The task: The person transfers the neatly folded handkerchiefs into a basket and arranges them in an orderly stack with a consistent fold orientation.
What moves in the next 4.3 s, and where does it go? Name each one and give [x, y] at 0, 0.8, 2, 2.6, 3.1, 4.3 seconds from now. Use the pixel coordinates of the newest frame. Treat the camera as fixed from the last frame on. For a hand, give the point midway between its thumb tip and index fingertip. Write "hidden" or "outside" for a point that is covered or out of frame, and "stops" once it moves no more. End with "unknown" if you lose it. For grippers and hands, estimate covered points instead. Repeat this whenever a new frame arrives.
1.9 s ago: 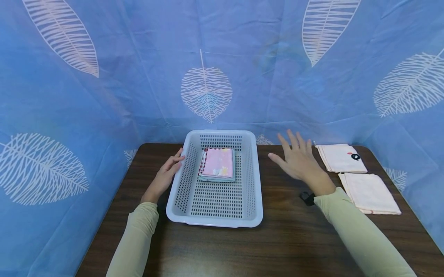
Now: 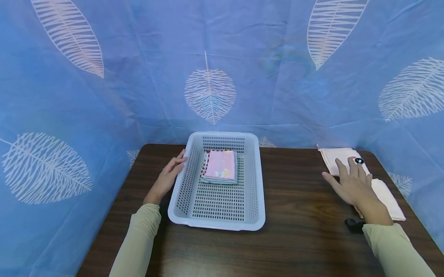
plain pale pink folded handkerchief: [383, 198] [383, 198] [383, 198] [369, 198] stops
right hand: [337, 165] [359, 177] [384, 190] [387, 197] [387, 195] [396, 197]

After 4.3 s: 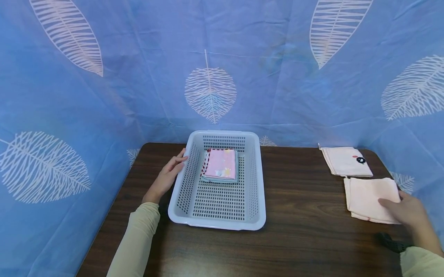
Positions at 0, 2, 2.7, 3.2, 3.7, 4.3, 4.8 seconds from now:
plain pale pink folded handkerchief: [373, 199] [359, 169] [345, 162] [335, 158] [323, 153] [308, 148] [292, 146]
right hand: [398, 196] [376, 164] unknown

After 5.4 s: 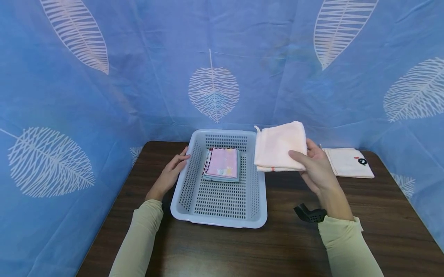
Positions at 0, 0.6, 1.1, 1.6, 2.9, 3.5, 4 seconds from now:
plain pale pink folded handkerchief: [280, 147] [265, 145] [252, 146] [244, 144] [225, 146] [221, 148] [218, 150]
right hand: [297, 142] [283, 141] [270, 142] [262, 140] [243, 143] [239, 144] [236, 147]

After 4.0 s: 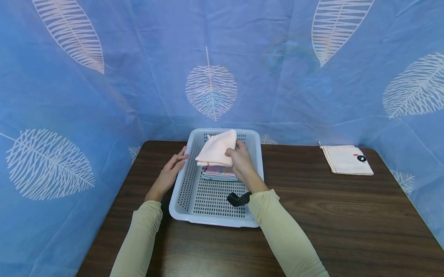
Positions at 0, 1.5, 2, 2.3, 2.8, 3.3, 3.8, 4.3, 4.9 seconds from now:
plain pale pink folded handkerchief: [217, 148] [219, 159] stops
right hand: [235, 145] [238, 149] [240, 144] [241, 140] [243, 132] [245, 134] [254, 139] [265, 141] unknown

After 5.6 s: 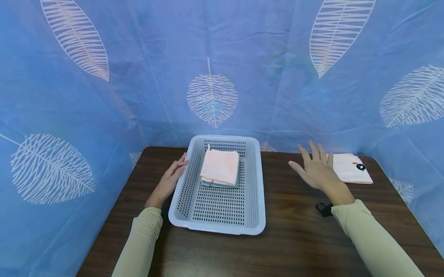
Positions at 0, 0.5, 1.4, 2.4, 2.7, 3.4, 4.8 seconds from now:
right hand: [300, 153] [315, 154] [332, 158] [349, 163] [353, 164] [362, 170] [361, 177]

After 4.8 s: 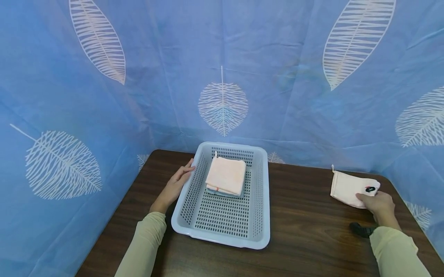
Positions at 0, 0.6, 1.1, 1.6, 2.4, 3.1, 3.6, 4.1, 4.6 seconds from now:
pale pink handkerchief with black emblem: [354, 189] [354, 189] [351, 189] [349, 186] [338, 176] [326, 169] [315, 165] [304, 162] [291, 162]
right hand: [373, 196] [374, 193] [372, 191] [368, 188] [357, 177] [344, 170] [332, 166] [321, 162] [308, 162]

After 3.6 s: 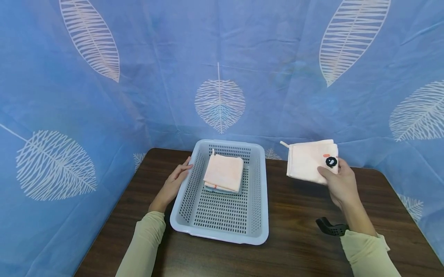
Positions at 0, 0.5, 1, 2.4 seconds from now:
pale pink handkerchief with black emblem: [312, 161] [301, 157] [288, 158] [263, 150]
right hand: [328, 161] [317, 157] [305, 157] [279, 148]

